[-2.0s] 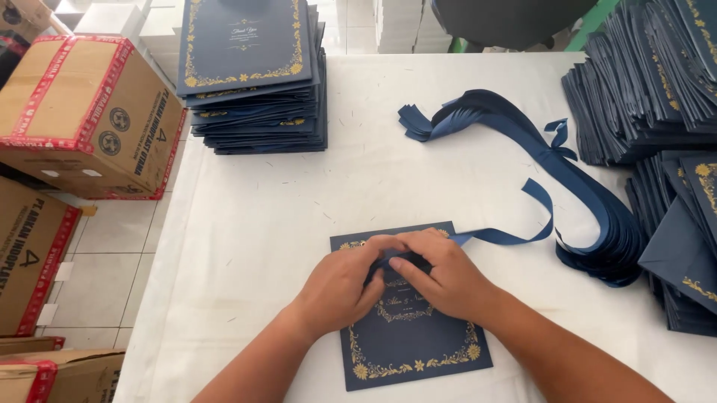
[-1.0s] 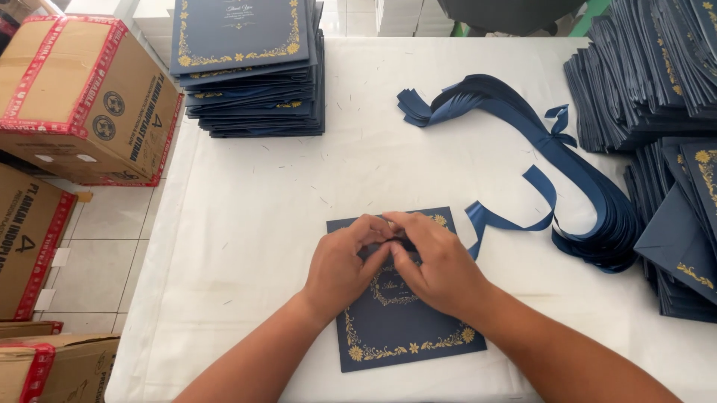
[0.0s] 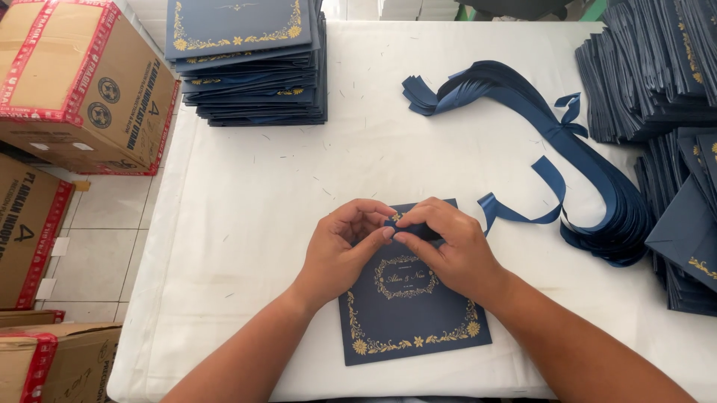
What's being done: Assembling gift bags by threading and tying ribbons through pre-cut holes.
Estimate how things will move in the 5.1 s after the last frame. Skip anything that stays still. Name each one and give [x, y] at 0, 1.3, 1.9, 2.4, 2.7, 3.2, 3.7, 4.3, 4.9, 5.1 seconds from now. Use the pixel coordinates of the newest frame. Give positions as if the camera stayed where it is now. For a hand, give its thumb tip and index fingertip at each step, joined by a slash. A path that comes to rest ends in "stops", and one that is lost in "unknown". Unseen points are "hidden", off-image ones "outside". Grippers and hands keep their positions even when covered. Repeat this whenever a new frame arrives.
left hand: [395, 230]/[394, 213] [384, 223]/[390, 207] [394, 234]/[395, 220] [398, 236]/[399, 226] [395, 235]/[397, 228] [396, 239]/[396, 231] [396, 237]/[399, 231] [390, 243]/[395, 236] [389, 244]/[398, 238] [379, 229]/[391, 223]
right hand: [398, 230]/[397, 222] [408, 224]/[402, 225] [405, 232]/[401, 231] [404, 233]/[402, 233] [403, 231]/[401, 235] [403, 234]/[402, 237] [407, 234]/[400, 232] [402, 241]/[397, 233] [403, 236]/[400, 239] [406, 234]/[402, 237]

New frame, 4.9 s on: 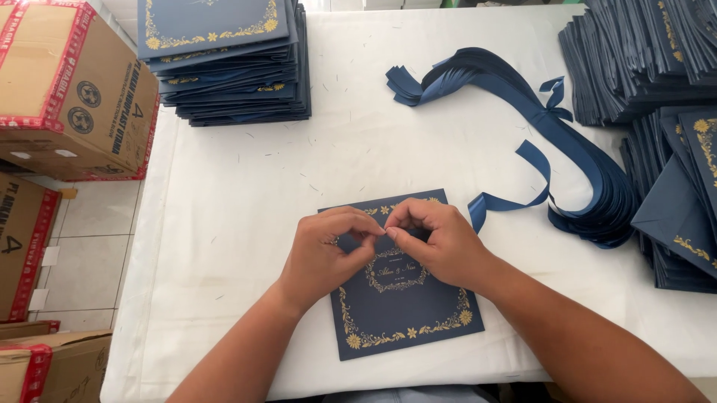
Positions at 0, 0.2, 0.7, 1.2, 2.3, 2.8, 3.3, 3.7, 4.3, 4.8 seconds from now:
navy gift bag with gold floral border: [400, 274] [400, 274] [400, 274] [399, 279] [383, 300] [387, 303] [387, 305] [386, 305] [384, 306] [386, 311]
single navy satin ribbon: [478, 206] [477, 205] [476, 205] [479, 191] [470, 196] stops
left hand: [375, 238]/[384, 231] [364, 224]/[376, 217] [379, 228]/[381, 224] [374, 252]/[368, 197] [348, 237]/[371, 213] [367, 245]/[373, 225] [371, 244]/[379, 216] [372, 243]/[379, 218] [366, 241]/[376, 211] [372, 245]/[382, 204]
right hand: [389, 230]/[386, 233] [391, 227]/[389, 230] [391, 223]/[387, 224] [402, 211]/[402, 212] [386, 230]/[388, 230] [382, 235]/[388, 237] [384, 239]/[387, 240] [390, 234]/[387, 235] [381, 239]/[380, 236] [384, 245]/[385, 241]

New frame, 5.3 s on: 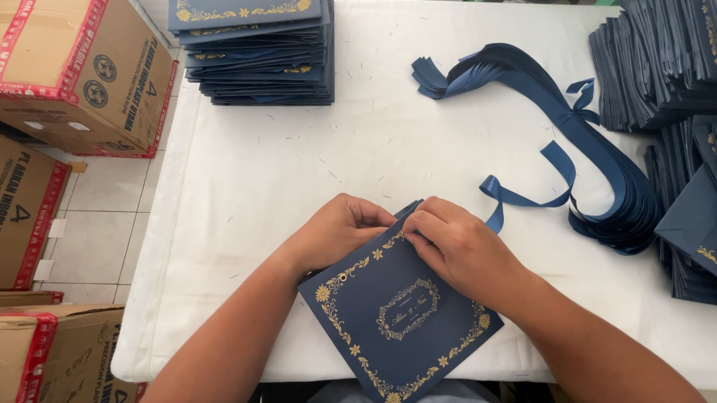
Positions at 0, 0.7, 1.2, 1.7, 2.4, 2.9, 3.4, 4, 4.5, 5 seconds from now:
single navy satin ribbon: [492, 188] [489, 189] [487, 186] [482, 186] [485, 202] [391, 225] [428, 230] [458, 225] [373, 219] [345, 209]
left hand: [403, 242]/[408, 237] [405, 237]/[409, 237] [404, 240]/[406, 240] [406, 241]/[406, 243] [367, 205]/[360, 209] [306, 160]/[288, 130] [401, 268]/[398, 217] [402, 274]/[404, 219] [348, 182]/[388, 200] [258, 145]/[311, 147]
right hand: [412, 235]/[409, 230] [411, 236]/[413, 237] [411, 236]/[412, 237] [411, 243]/[410, 235] [407, 266]/[407, 220] [408, 258]/[411, 214] [428, 237]/[431, 229] [484, 222]/[478, 224] [433, 198]/[429, 196] [426, 226]/[415, 215]

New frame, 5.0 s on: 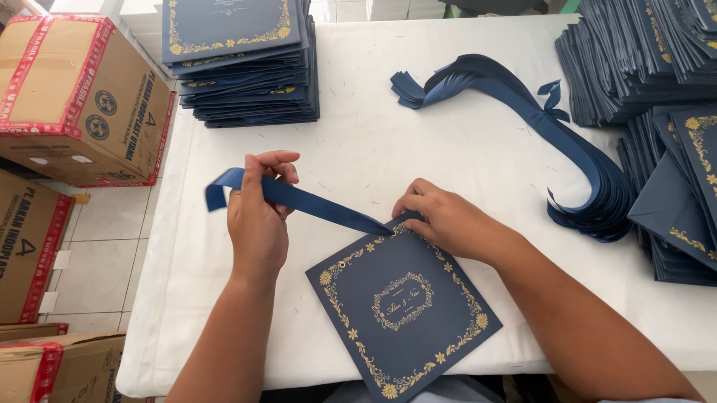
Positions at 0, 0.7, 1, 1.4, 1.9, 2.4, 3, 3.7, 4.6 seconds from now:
single navy satin ribbon: [330, 212] [348, 211] [390, 254] [435, 297] [445, 295] [452, 291] [454, 290] [443, 285] [433, 299]
left hand: [245, 157]/[295, 156] [224, 158]/[263, 139] [285, 175]/[300, 177] [383, 219]/[385, 204] [395, 223]/[393, 222] [386, 233]/[397, 205] [383, 236]/[384, 229] [382, 228]/[384, 220] [382, 223]/[380, 213]
right hand: [410, 224]/[400, 215] [393, 217]/[396, 240] [389, 219]/[377, 215] [382, 240]/[383, 248] [392, 218]/[388, 224] [388, 230]/[389, 244] [399, 217]/[377, 242] [387, 229]/[386, 229] [396, 218]/[391, 223]

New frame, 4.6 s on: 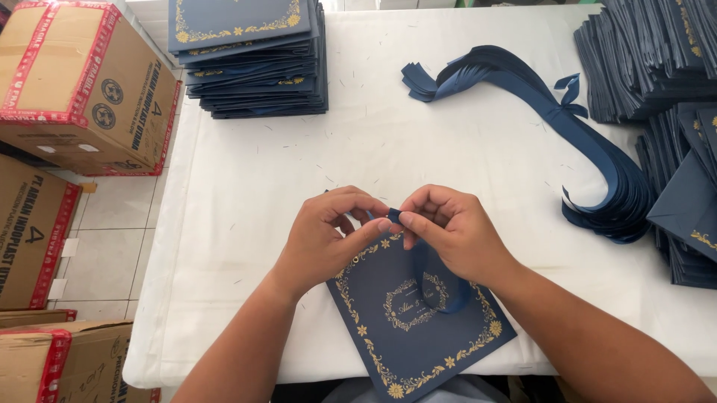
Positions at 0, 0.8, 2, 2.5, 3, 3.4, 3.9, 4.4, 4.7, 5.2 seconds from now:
single navy satin ribbon: [441, 300] [443, 296] [435, 287] [436, 287] [432, 289] [427, 290] [421, 285] [381, 216] stops
left hand: [390, 221]/[388, 211] [390, 223]/[389, 220] [393, 227]/[390, 225] [391, 226]/[390, 208] [390, 216]/[394, 216] [390, 213]/[392, 214] [386, 220]/[385, 217] [356, 261]/[367, 255] [347, 266]/[371, 256] [357, 273]/[376, 253]
right hand: [404, 216]/[399, 221] [402, 223]/[396, 222] [398, 224]/[400, 223] [399, 225]/[407, 209] [402, 216]/[397, 210] [399, 215]/[398, 212] [392, 221]/[399, 223] [374, 265]/[379, 267] [371, 271]/[379, 272] [375, 269]/[383, 272]

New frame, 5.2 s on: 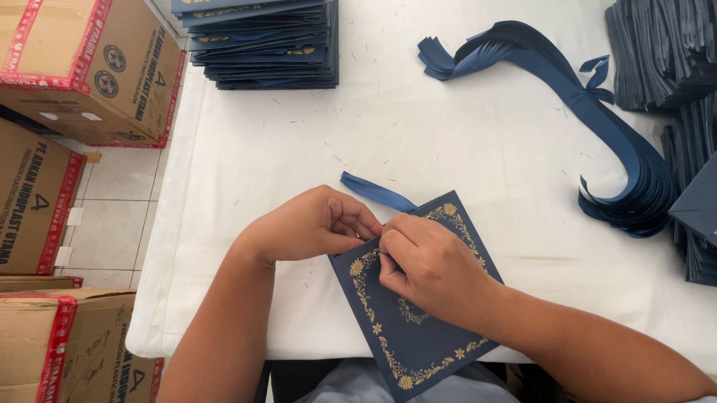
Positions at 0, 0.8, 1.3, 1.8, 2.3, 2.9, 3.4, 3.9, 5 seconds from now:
navy gift bag with gold floral border: [423, 291] [428, 293] [431, 295] [434, 296] [453, 298] [453, 300] [443, 296] [441, 304] [425, 294]
single navy satin ribbon: [394, 200] [408, 200] [404, 263] [407, 266] [436, 239] [434, 241] [424, 230] [437, 238] [411, 229]
left hand: [365, 255]/[385, 237] [372, 254]/[388, 242] [368, 250]/[391, 231] [334, 183]/[333, 151] [345, 164]/[338, 157] [428, 278]/[424, 223] [420, 253]/[415, 218] [437, 283]/[437, 223] [378, 173]/[343, 97]
right hand: [383, 253]/[391, 256] [387, 254]/[394, 261] [382, 262]/[384, 244] [383, 286]/[378, 230] [457, 161]/[454, 156] [445, 191]/[454, 197] [443, 208]/[454, 203] [434, 184]/[442, 190] [429, 173]/[431, 147]

